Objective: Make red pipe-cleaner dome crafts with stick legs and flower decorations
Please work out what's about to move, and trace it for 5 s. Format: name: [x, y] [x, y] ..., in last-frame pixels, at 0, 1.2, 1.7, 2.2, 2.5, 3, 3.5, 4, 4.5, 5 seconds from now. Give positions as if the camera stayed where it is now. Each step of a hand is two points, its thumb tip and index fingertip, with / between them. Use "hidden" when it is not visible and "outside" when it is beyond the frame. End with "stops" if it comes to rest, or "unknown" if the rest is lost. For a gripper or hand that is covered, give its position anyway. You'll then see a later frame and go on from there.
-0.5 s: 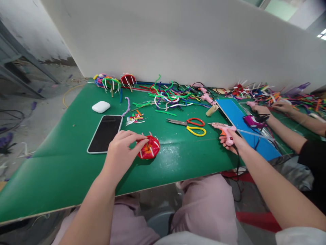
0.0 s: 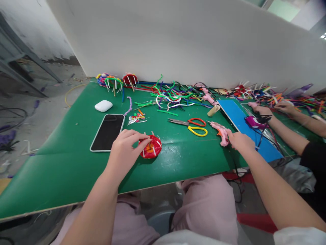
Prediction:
left hand: [149, 140]/[148, 139] [144, 138]/[147, 137] [141, 140]/[141, 142] [144, 144]/[143, 146] [144, 144]/[143, 145] [145, 144]/[143, 145] [147, 142]/[145, 146] stops

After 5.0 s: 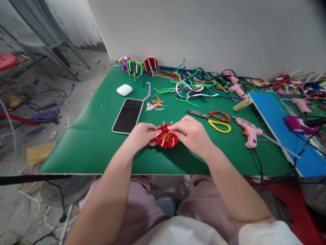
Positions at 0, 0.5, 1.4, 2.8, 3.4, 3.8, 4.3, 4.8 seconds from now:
red pipe-cleaner dome with flowers and stick legs: [167, 137] [167, 137] [167, 138] [167, 107] [176, 108] [190, 105] [165, 122] [163, 123]
left hand: [165, 131]/[161, 135] [164, 131]/[161, 135] [166, 132]/[162, 135] [154, 120]/[158, 107] [156, 119]/[159, 104] [145, 112]/[146, 103] [153, 111]/[156, 106] [157, 115]/[157, 107]
right hand: [172, 130]/[168, 131] [172, 130]/[168, 131] [173, 129]/[169, 130] [176, 131]/[172, 130] [172, 133]/[167, 132] [177, 128]/[173, 129] [169, 142]/[169, 146] [169, 139]/[167, 141]

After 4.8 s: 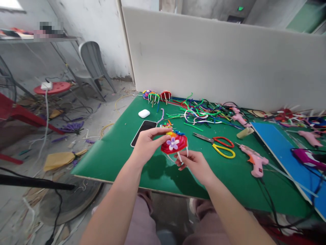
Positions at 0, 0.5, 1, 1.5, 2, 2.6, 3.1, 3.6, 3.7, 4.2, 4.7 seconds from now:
red pipe-cleaner dome with flowers and stick legs: [174, 142] [175, 142] [175, 142] [175, 142] [179, 136] [181, 127] [172, 127] [164, 135] stops
left hand: [171, 136]/[171, 130] [172, 136]/[171, 130] [172, 137]/[171, 131] [172, 137]/[171, 131] [158, 127]/[158, 120] [149, 127]/[148, 122] [146, 126]/[148, 123] [148, 126]/[157, 124] [149, 126]/[159, 125] [146, 124]/[161, 129] [150, 126]/[160, 129]
right hand: [178, 156]/[176, 159] [178, 156]/[176, 158] [178, 156]/[176, 159] [179, 156]/[177, 159] [181, 149]/[179, 150] [181, 142]/[181, 143] [175, 138]/[174, 140] [171, 148]/[169, 152] [170, 149]/[169, 152] [169, 147]/[169, 153] [168, 147]/[169, 153]

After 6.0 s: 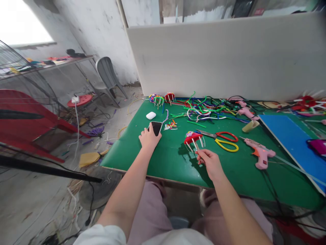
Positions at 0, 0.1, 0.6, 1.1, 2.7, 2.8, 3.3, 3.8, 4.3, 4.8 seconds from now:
red pipe-cleaner dome with flowers and stick legs: [193, 138] [193, 139] [197, 135] [185, 105] [173, 101] stops
left hand: [159, 133]/[150, 123] [160, 133]/[151, 123] [153, 141]/[143, 131] [148, 144]/[143, 137] [146, 144]/[143, 138] [146, 145]/[143, 139] [151, 150]/[149, 142] [150, 148]/[146, 138] [153, 147]/[149, 138] [154, 145]/[151, 136]
right hand: [197, 150]/[196, 153] [197, 150]/[196, 153] [198, 150]/[197, 151] [182, 113]/[182, 115] [177, 107]/[179, 107] [177, 109]/[179, 109] [185, 131]/[185, 133] [183, 131]/[184, 135] stops

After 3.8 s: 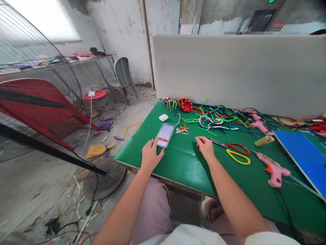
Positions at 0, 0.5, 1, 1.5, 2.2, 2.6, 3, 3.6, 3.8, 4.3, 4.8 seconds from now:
left hand: [162, 149]/[159, 139] [164, 148]/[162, 139] [166, 146]/[163, 137] [155, 123]/[162, 125] [160, 125]/[165, 128] [157, 124]/[163, 125] [164, 130]/[168, 135] [165, 130]/[169, 136] [160, 127]/[166, 130] [158, 124]/[164, 127] [157, 123]/[163, 127]

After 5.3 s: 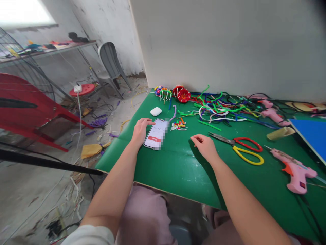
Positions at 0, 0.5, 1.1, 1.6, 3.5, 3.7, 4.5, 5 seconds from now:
red pipe-cleaner dome with flowers and stick legs: [183, 96] [183, 96] [183, 96] [183, 96] [183, 96] [183, 96] [184, 93] [231, 130]
right hand: [192, 137]/[191, 141] [192, 138]/[191, 141] [192, 138]/[191, 141] [192, 138]/[191, 140] [228, 149]/[222, 150] unknown

